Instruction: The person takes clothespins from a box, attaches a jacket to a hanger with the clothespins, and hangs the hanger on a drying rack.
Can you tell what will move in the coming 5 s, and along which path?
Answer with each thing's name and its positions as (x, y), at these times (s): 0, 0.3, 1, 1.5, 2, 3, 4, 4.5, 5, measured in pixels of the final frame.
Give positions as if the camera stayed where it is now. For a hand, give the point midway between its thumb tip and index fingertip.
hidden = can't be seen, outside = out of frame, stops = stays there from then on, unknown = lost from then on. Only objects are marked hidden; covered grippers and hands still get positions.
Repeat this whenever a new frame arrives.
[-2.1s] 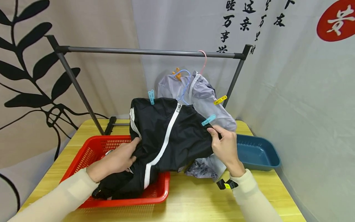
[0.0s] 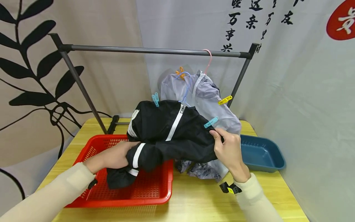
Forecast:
black jacket pinned to a blue hanger: (171, 136) (175, 129) (189, 113) (195, 112) (196, 115) (192, 117) (190, 119) stops
left hand: (139, 155) (142, 141) (158, 110) (164, 114) (168, 123) (161, 131) (96, 93) (78, 85) (84, 87)
right hand: (209, 134) (211, 128) (222, 116) (225, 117) (225, 117) (222, 119) (221, 123) stops

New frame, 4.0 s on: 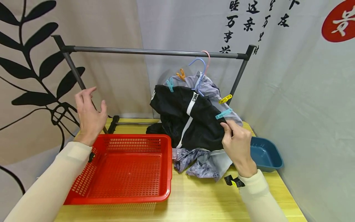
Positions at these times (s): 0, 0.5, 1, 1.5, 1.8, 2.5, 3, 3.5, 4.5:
black jacket pinned to a blue hanger: (189, 118) (188, 119) (188, 120) (180, 113) (175, 110) (165, 102) (156, 103) (151, 109) (153, 109)
left hand: (97, 93) (80, 85) (85, 87) stops
right hand: (219, 123) (219, 124) (218, 124) (210, 116) (204, 109) (190, 94) (176, 90) (170, 96) (176, 108)

